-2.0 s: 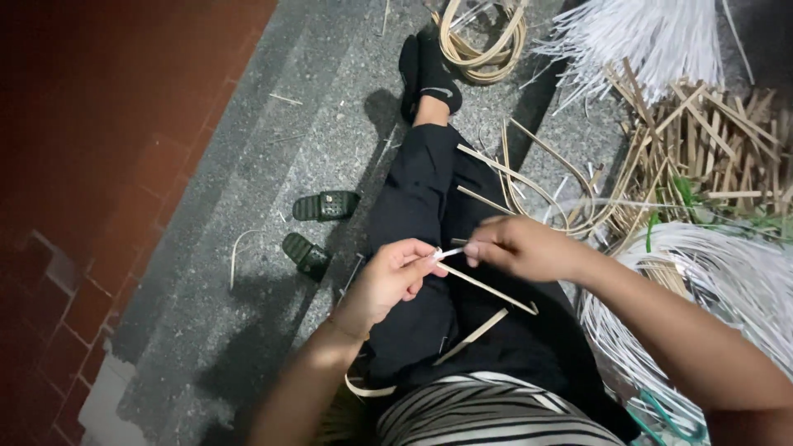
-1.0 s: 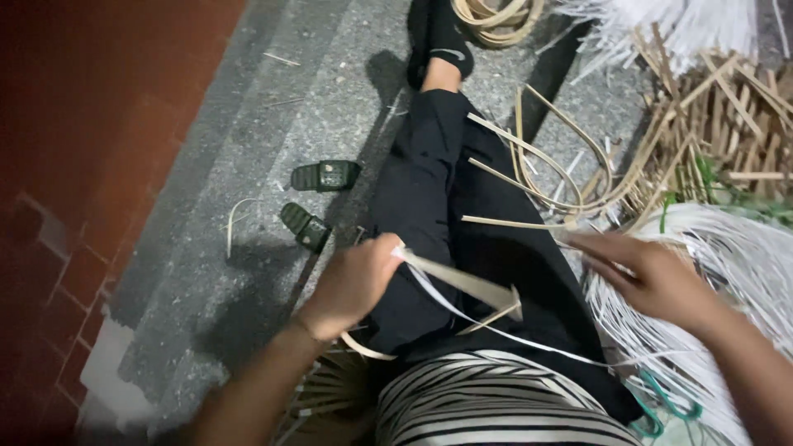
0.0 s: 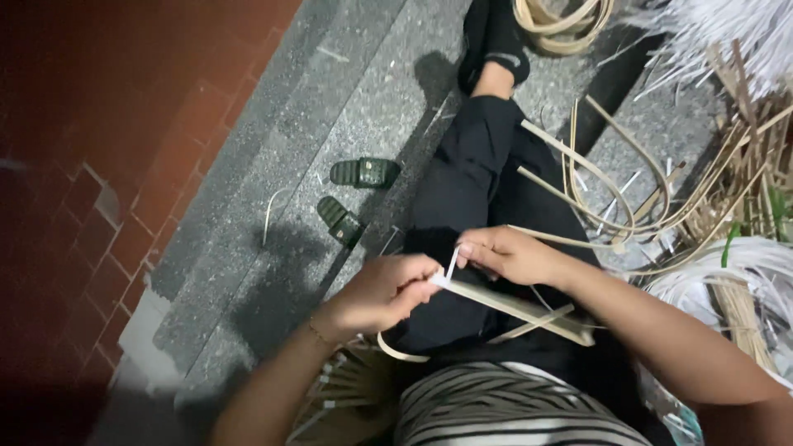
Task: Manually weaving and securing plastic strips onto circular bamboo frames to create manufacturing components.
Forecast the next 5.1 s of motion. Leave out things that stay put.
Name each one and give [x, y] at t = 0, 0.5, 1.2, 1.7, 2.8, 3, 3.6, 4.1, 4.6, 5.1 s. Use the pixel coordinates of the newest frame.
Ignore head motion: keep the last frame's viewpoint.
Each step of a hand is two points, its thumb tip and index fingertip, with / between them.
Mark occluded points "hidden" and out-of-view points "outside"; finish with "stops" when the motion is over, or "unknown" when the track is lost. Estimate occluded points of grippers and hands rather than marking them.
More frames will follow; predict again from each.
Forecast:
U-shaped bamboo frame with crossbar: [465, 316] [441, 302] [448, 306] [471, 332] [469, 311] [469, 325] [454, 320] [457, 322] [445, 323] [482, 342]
white plastic strip: [454, 260] [462, 291] [443, 287] [472, 287] [464, 311] [478, 262] [477, 258] [478, 264] [483, 286] [506, 322]
left hand: [437, 289]/[433, 291] [442, 263]/[434, 265] [435, 266]/[435, 265] [453, 307]/[448, 293] [464, 279]/[455, 279] [459, 296]/[451, 292] [455, 290]/[441, 285] [457, 294]/[443, 291] [452, 286]/[438, 288] [472, 341]/[455, 329]
right hand: [463, 250]/[462, 264] [487, 315]/[480, 324] [454, 320]/[447, 315] [471, 276]/[456, 265] [477, 345]/[463, 341] [492, 250]/[489, 253] [505, 264]/[494, 265] [499, 267]/[493, 270] [502, 293]/[491, 291] [480, 303]/[461, 308]

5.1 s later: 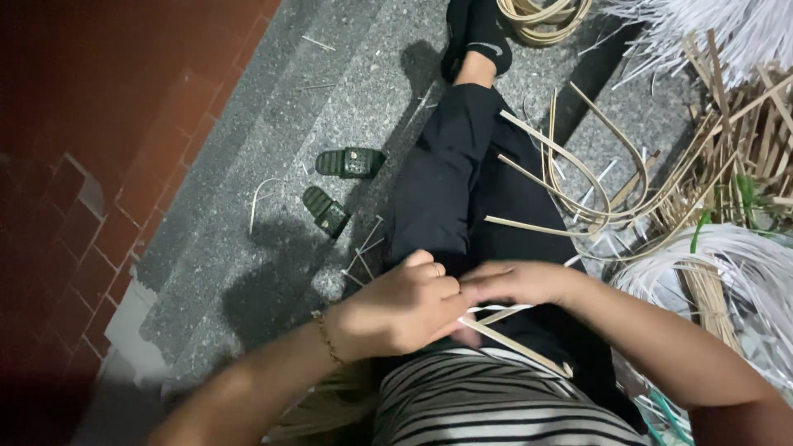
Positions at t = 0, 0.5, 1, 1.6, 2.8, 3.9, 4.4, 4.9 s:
U-shaped bamboo frame with crossbar: [471, 334] [458, 324] [455, 320] [442, 316] [445, 320] [444, 312] [442, 316] [438, 307]
white plastic strip: [496, 315] [460, 319] [466, 295] [468, 272] [470, 265] [466, 314] [463, 306] [470, 307]
left hand: [461, 333]/[444, 322] [452, 304]/[447, 304] [451, 312]/[438, 306] [446, 293]/[431, 296] [455, 309]/[441, 304] [458, 297]/[448, 297] [464, 320]/[461, 307] [455, 295]/[449, 293]
right hand: [470, 297]/[452, 303] [466, 318]/[472, 328] [468, 299]/[471, 303] [487, 281]/[479, 286] [484, 256]/[483, 268] [479, 332]/[467, 331] [485, 307]/[470, 307] [491, 334]/[488, 341]

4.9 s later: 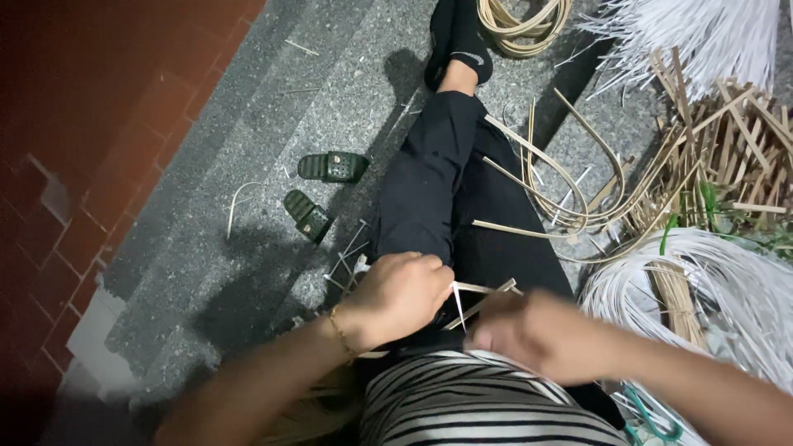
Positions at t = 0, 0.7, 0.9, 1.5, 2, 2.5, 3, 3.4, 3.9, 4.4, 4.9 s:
U-shaped bamboo frame with crossbar: [428, 307] [424, 316] [425, 311] [419, 316] [415, 308] [421, 312] [412, 317] [418, 320] [407, 313] stops
white plastic strip: [460, 307] [467, 279] [454, 322] [464, 290] [459, 314] [502, 323] [462, 302] [466, 291] [462, 290] [460, 311] [462, 320]
left hand: [445, 295]/[438, 293] [451, 307]/[440, 303] [454, 300]/[445, 299] [453, 307]/[438, 306] [451, 292]/[442, 293] [454, 309]/[449, 303] [447, 313]/[438, 311] [459, 318]/[445, 313] [454, 304]/[440, 302] stops
right hand: [481, 334]/[477, 342] [485, 288]/[475, 296] [474, 358]/[456, 357] [486, 292]/[482, 299] [482, 339]/[480, 344] [518, 296]/[502, 305] [474, 315]/[492, 314] [479, 278]/[477, 284] [483, 289]/[479, 294] [484, 336]/[468, 329] [476, 345]/[466, 353]

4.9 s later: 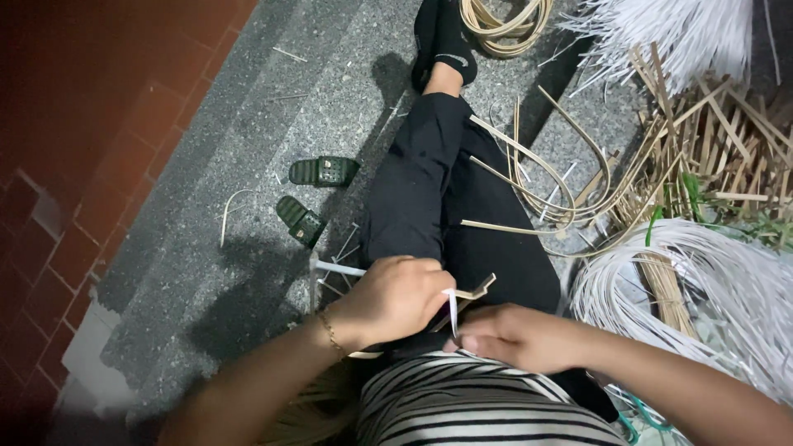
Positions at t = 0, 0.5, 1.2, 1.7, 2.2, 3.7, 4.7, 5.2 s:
U-shaped bamboo frame with crossbar: [396, 310] [399, 313] [399, 319] [392, 308] [398, 306] [383, 284] [384, 306] [390, 302]
white plastic strip: [454, 315] [463, 306] [473, 311] [474, 284] [475, 273] [409, 222] [427, 226] [468, 191]
left hand: [448, 297]/[438, 297] [457, 312]/[449, 317] [458, 327]/[451, 317] [454, 297]/[441, 293] [466, 297]/[451, 295] [438, 249]/[443, 240] [436, 268]/[440, 279] [449, 250]/[452, 260]
right hand: [469, 338]/[459, 347] [470, 303]/[467, 313] [476, 303]/[484, 312] [481, 293]/[478, 294] [491, 254]/[492, 256] [451, 281]/[438, 255] [453, 243]/[448, 256] [452, 229]/[448, 236]

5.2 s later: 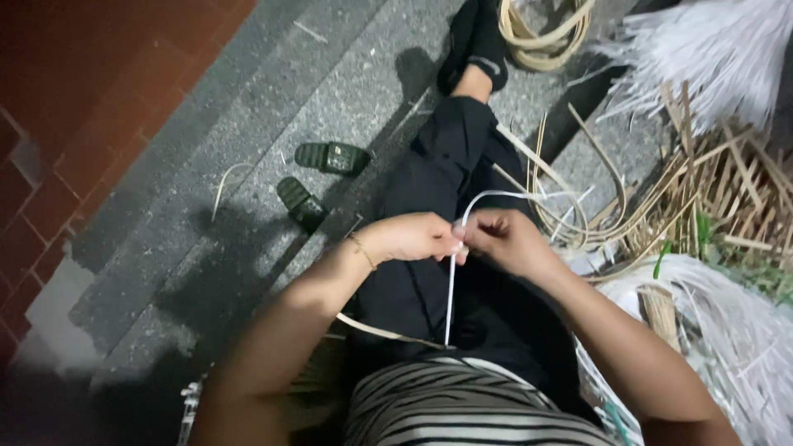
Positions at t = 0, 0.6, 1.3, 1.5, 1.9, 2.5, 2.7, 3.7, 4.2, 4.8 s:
U-shaped bamboo frame with crossbar: [390, 295] [385, 300] [386, 296] [384, 299] [384, 295] [387, 301] [381, 297] [418, 316] [435, 311] [470, 283]
white plastic strip: [486, 195] [444, 213] [419, 309] [499, 221] [469, 325] [469, 221] [487, 233] [505, 251] [514, 260] [505, 232]
left hand: [457, 251]/[458, 261] [443, 255]/[444, 247] [454, 263]/[463, 260] [458, 264]/[460, 262] [463, 266]/[456, 254] [458, 268]/[456, 262] [454, 263]/[459, 254] [506, 299]/[516, 274] [523, 303]/[539, 273] [535, 234]/[544, 217]
right hand: [466, 230]/[459, 237] [453, 319]/[441, 302] [464, 241]/[452, 265] [499, 224]/[488, 237] [491, 302]/[472, 281] [469, 237]/[469, 250] [476, 304]/[478, 298] [553, 282]/[545, 272] unknown

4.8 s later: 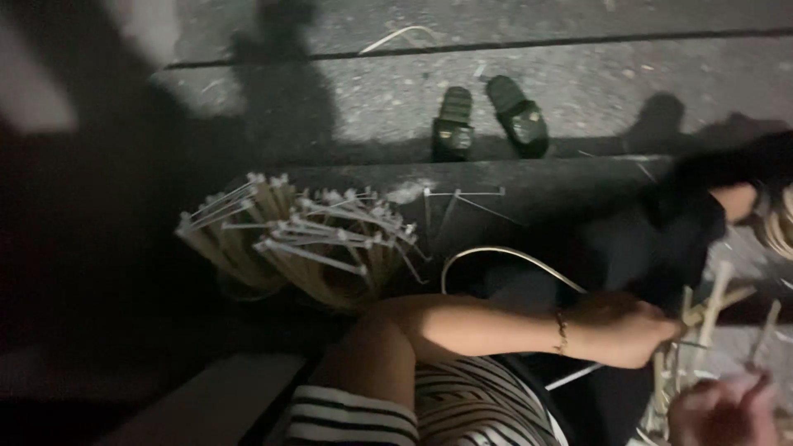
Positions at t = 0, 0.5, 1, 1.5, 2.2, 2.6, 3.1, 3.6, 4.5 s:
U-shaped bamboo frame with crossbar: [545, 322] [517, 298] [531, 295] [529, 300] [538, 300] [536, 303] [554, 320] [540, 311] [662, 336]
white plastic strip: [667, 336] [670, 311] [639, 316] [633, 319] [642, 317] [625, 332] [591, 340] [613, 297] [747, 368]
left hand: [655, 347]/[679, 344] [633, 328]/[631, 321] [625, 311]/[618, 305] [613, 306]/[613, 303] [620, 320]/[617, 314] [621, 316]/[621, 309] [617, 324]/[631, 327] [600, 314]/[611, 313] [690, 340]/[699, 330]
right hand: [775, 391]/[757, 389] [659, 310]/[642, 307] [599, 323]/[589, 315] [598, 324]/[638, 312] [630, 318]/[617, 314] [629, 326]/[646, 315] [586, 320]/[585, 311] [595, 294]/[600, 283] outside

